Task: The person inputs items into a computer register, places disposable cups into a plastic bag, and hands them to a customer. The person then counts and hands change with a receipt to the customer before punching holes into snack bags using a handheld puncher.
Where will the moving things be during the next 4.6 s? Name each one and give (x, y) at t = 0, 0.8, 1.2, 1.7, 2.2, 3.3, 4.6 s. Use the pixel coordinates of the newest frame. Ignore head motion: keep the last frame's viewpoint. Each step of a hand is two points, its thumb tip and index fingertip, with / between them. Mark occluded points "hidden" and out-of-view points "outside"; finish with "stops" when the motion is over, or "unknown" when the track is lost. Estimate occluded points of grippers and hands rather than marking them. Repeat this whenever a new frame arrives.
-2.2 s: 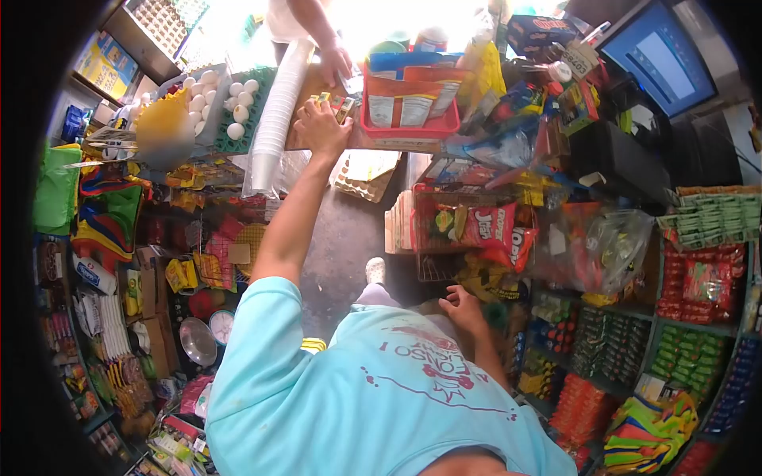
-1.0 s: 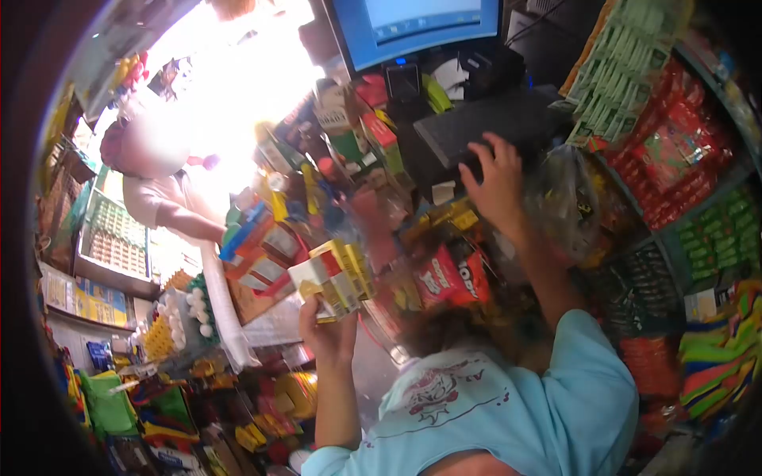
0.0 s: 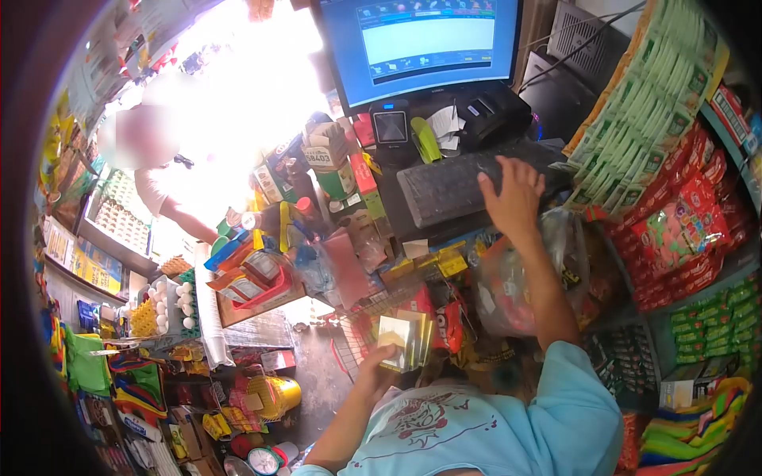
bunch of small cigarette packs: (402, 339) (346, 237) (342, 247) (324, 233) (310, 235) (365, 190) (271, 374)
yellow cigarette pack: hidden (384, 223) (386, 181) (384, 184) (376, 184) (484, 173) (365, 392)
left hand: (390, 349)/(399, 334) (313, 252)/(344, 213) (320, 253)/(336, 224) (296, 254)/(318, 226) (284, 258)/(315, 223) (367, 186)/(372, 174) (264, 385)/(264, 359)
right hand: (484, 178)/(503, 159) (460, 191)/(471, 176) (394, 190)/(399, 170) (405, 182)/(412, 148) (391, 176)/(401, 154) (495, 185)/(480, 189) (353, 379)/(349, 381)

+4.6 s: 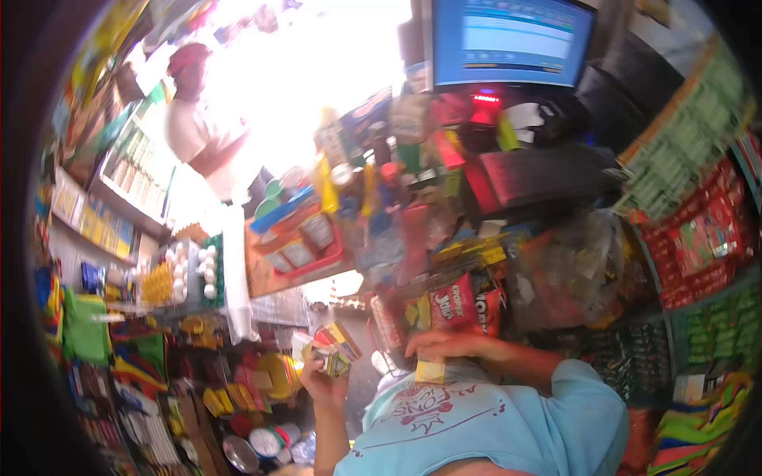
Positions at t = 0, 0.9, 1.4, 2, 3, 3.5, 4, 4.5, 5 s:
bunch of small cigarette packs: (332, 349) (260, 268) (251, 240) hidden hidden hidden hidden (257, 268) (257, 268)
blue banknote: hidden hidden hidden (240, 195) (336, 394) (341, 354) (361, 421) (362, 354) (374, 407)
left hand: (324, 362)/(324, 332) (261, 279)/(244, 263) (268, 238)/(262, 235) (266, 219)/(265, 217) (333, 382)/(331, 383) (350, 359)/(341, 355) (360, 411)/(356, 407) (370, 361)/(370, 354) (365, 401)/(360, 396)
right hand: (420, 356)/(412, 358) (306, 341)/(308, 331) (342, 344)/(346, 337) (497, 188)/(512, 168) (573, 173)/(586, 160) (494, 177)/(505, 151) (559, 110)/(577, 98) (554, 112)/(569, 102) (545, 114)/(561, 101)

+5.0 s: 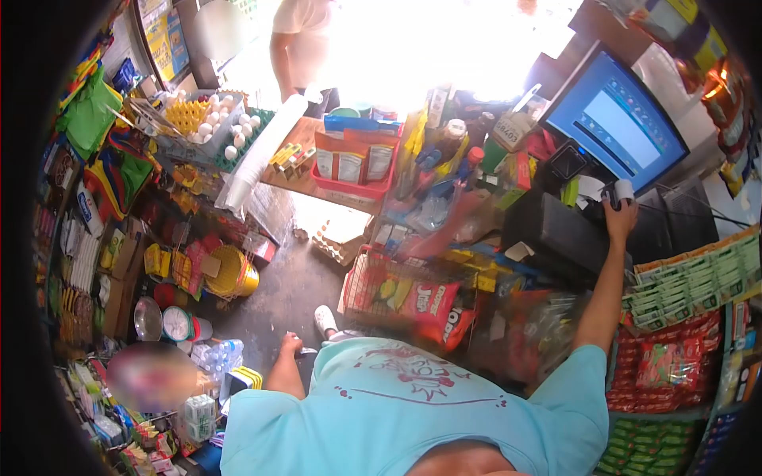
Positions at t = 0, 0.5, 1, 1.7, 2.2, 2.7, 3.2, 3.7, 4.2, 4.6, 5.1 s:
blue banknote: (305, 350) (296, 316) (290, 374) (236, 420) outside outside outside outside outside outside hidden
white paper receipt: (623, 190) (619, 195) (634, 196) (261, 427) outside outside outside outside outside outside hidden
left hand: (300, 340)/(297, 333) (298, 322)/(297, 313) (292, 373)/(282, 368) (250, 428)/(221, 416) outside outside outside outside stops
right hand: (606, 198)/(623, 196) (608, 195)/(617, 196) (619, 196)/(631, 208) (263, 427)/(263, 418) outside outside (211, 455)/(217, 453) (257, 403)/(261, 399) (246, 417)/(246, 412) (248, 410)/(253, 406) (230, 408)/(235, 409)

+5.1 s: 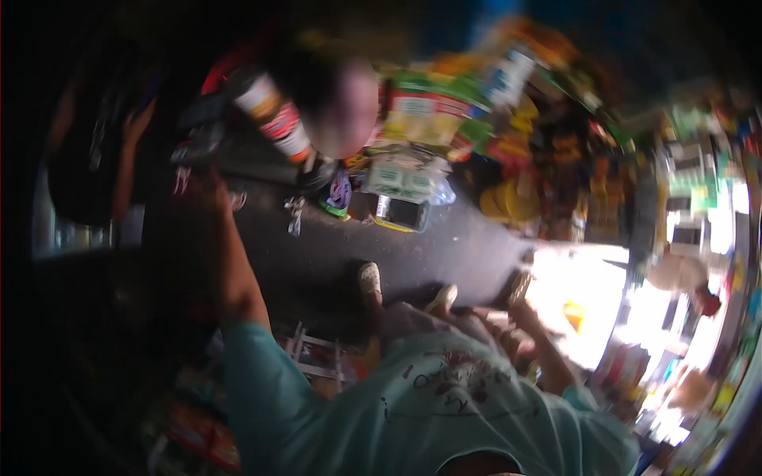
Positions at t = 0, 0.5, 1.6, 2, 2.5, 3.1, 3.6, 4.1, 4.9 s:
green plastic bag: hidden hidden (630, 130) (641, 137) (649, 224) (666, 255) (669, 248) (647, 260) (607, 232)
left hand: (215, 165)/(195, 164) (390, 299)/(389, 293) (535, 129)/(533, 127) (645, 148)/(646, 137) (645, 214)/(641, 218) (676, 249)/(667, 244) (684, 235)/(682, 231) (645, 239)/(646, 232) (615, 219)/(617, 211)
right hand: (510, 307)/(508, 310) (533, 289)/(532, 290) (628, 138)/(629, 141) (636, 154)/(637, 160) (653, 238)/(654, 238) (663, 270)/(662, 265) (662, 258)/(659, 257) (646, 270)/(644, 274) (639, 317)/(645, 324)

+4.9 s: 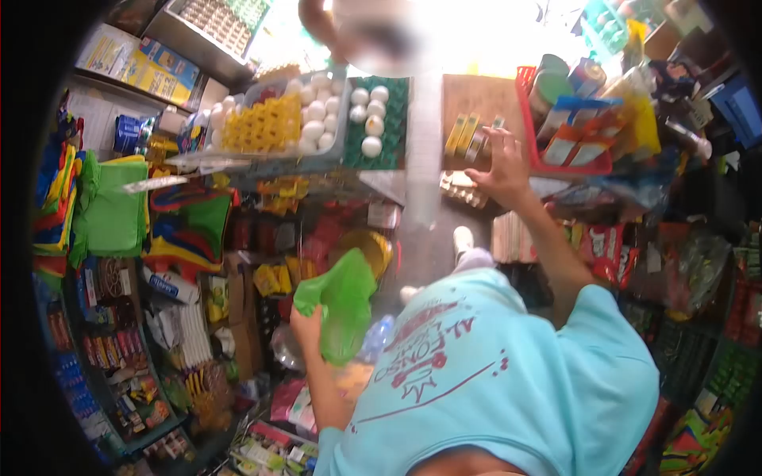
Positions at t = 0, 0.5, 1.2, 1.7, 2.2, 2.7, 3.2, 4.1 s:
bunch of small cigarette packs: (474, 137) (474, 137) (474, 137) (474, 137) (474, 137) (474, 137) (474, 137) (433, 210)
sleeve of white disposable cups: (423, 149) (423, 149) (419, 135) (406, 200) (443, 283) (442, 282) (460, 266) (393, 268)
green plastic bag: (341, 303) (364, 301) (365, 279) (368, 278) (329, 306) (369, 287) (403, 264) (326, 267)
left hand: (318, 307)/(305, 299) (355, 305)/(343, 302) (361, 293)/(355, 295) (340, 271)/(340, 275) (379, 314)/(375, 292) (327, 304)/(343, 291) (392, 281)/(392, 260) (357, 272)/(352, 249)
right hand: (468, 172)/(485, 133) (466, 152)/(481, 109) (416, 139)/(403, 138) (404, 231)/(369, 189) (379, 289)/(385, 269) (404, 260)/(409, 269) (467, 259)/(465, 249) (421, 216)/(409, 205)

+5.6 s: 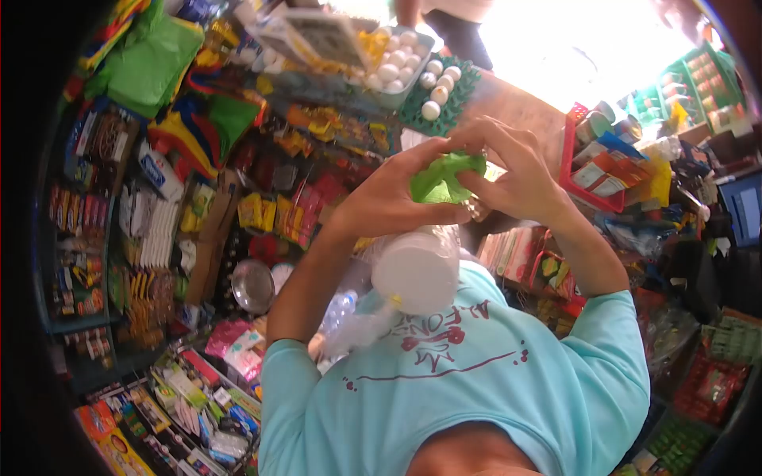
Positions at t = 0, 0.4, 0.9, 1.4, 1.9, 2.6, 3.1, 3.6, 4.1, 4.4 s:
sleeve of white disposable cups: (419, 268) outside outside (517, 27) (531, 37) hidden hidden hidden hidden hidden
green plastic bag: (446, 178) (537, 93) (563, 27) (524, 54) (550, 49) hidden hidden hidden hidden hidden
left hand: (466, 209)/(462, 158) outside outside outside (555, 7)/(551, 8) (397, 318)/(386, 303) (401, 420)/(400, 418) (429, 429)/(428, 427) (374, 448)/(375, 446) (375, 465)/(377, 464)
right hand: (465, 171)/(456, 143) (611, 18)/(619, 7) (578, 156)/(577, 143) (503, 237)/(497, 219) (508, 221)/(504, 207) (452, 273)/(444, 263) (427, 341)/(426, 333) (350, 365)/(351, 360) (380, 409)/(382, 404) (355, 438)/(355, 432)

